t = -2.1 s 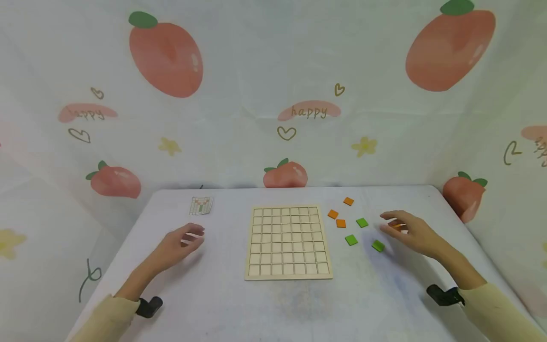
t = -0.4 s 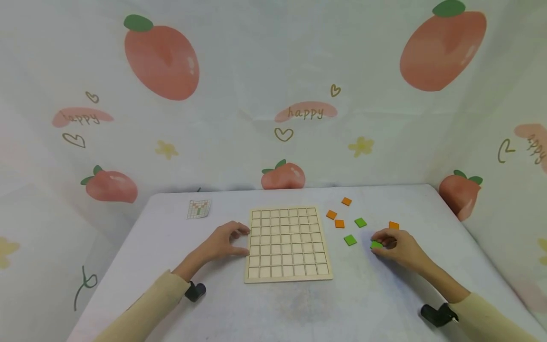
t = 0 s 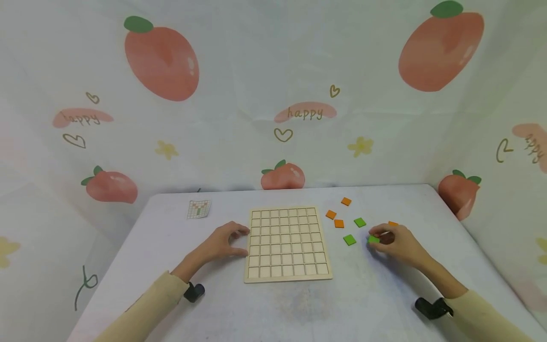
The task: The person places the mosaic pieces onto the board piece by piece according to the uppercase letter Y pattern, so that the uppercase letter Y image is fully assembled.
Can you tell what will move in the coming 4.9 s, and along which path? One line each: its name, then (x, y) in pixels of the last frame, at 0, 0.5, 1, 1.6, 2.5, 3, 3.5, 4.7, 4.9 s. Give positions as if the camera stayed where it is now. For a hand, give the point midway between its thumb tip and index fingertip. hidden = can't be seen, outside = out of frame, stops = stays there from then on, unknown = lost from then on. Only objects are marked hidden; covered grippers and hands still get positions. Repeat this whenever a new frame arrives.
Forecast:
green square mosaic tile: (373, 239) (364, 231) (348, 233) (320, 240) (290, 256) stops
right hand: (369, 242) (361, 234) (344, 236) (317, 243) (287, 261) stops

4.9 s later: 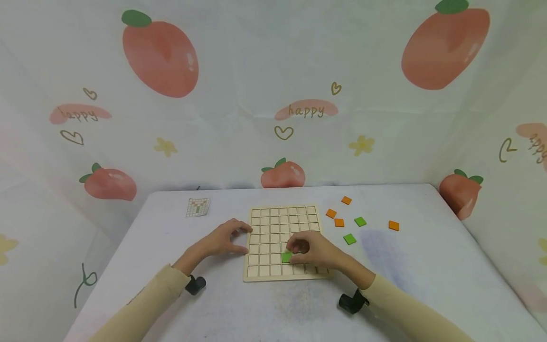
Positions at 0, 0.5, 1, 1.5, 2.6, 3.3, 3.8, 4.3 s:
green square mosaic tile: (350, 238) (350, 238) (350, 238) (350, 238) (349, 239) (351, 238) (349, 235) (339, 230)
right hand: (285, 259) (309, 244) (339, 240) (353, 240) (347, 242) (348, 242) (345, 240) (335, 235)

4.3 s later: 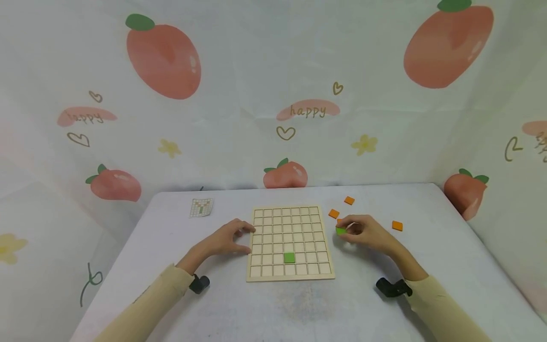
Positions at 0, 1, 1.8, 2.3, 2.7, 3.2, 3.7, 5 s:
green square mosaic tile: (341, 230) (298, 236) (288, 246) stops
right hand: (338, 235) (295, 240) (283, 251) (284, 249) (284, 250) (284, 250) (284, 249) (354, 241)

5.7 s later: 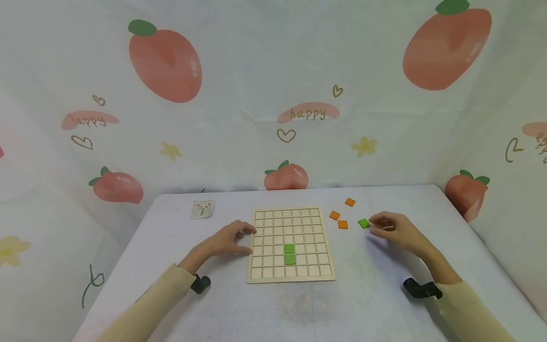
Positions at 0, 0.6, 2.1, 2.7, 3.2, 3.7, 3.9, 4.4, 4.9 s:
green square mosaic tile: (364, 223) (364, 223) (362, 225) (359, 223) (346, 224) (323, 228) (316, 230) (307, 235) (297, 235)
right hand: (369, 229) (362, 224) (360, 229) (357, 227) (344, 228) (322, 232) (315, 234) (304, 239) (293, 238)

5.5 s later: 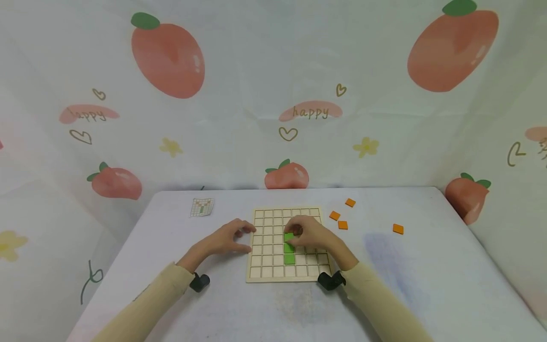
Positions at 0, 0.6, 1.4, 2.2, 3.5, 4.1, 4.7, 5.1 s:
orange square mosaic tile: (343, 224) (343, 224) (343, 224) (343, 224) (343, 224) (341, 221) (331, 217) (319, 217)
right hand: (285, 240) (283, 240) (304, 229) (344, 225) (341, 228) (339, 225) (327, 220) (315, 220)

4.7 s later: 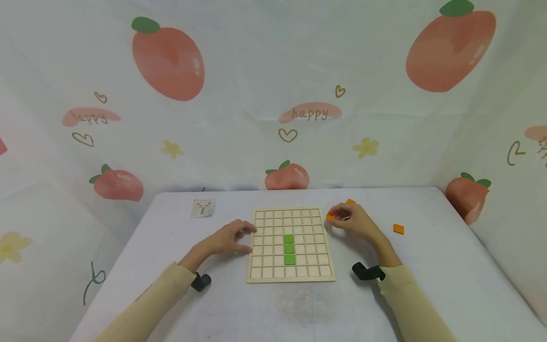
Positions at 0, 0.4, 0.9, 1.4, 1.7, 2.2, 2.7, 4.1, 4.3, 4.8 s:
orange square mosaic tile: (331, 218) (318, 218) (296, 218) (281, 218) (275, 218) (270, 218) stops
right hand: (328, 221) (315, 220) (291, 222) (276, 223) (269, 222) (264, 222) (262, 223) (282, 216) (295, 216) (330, 220)

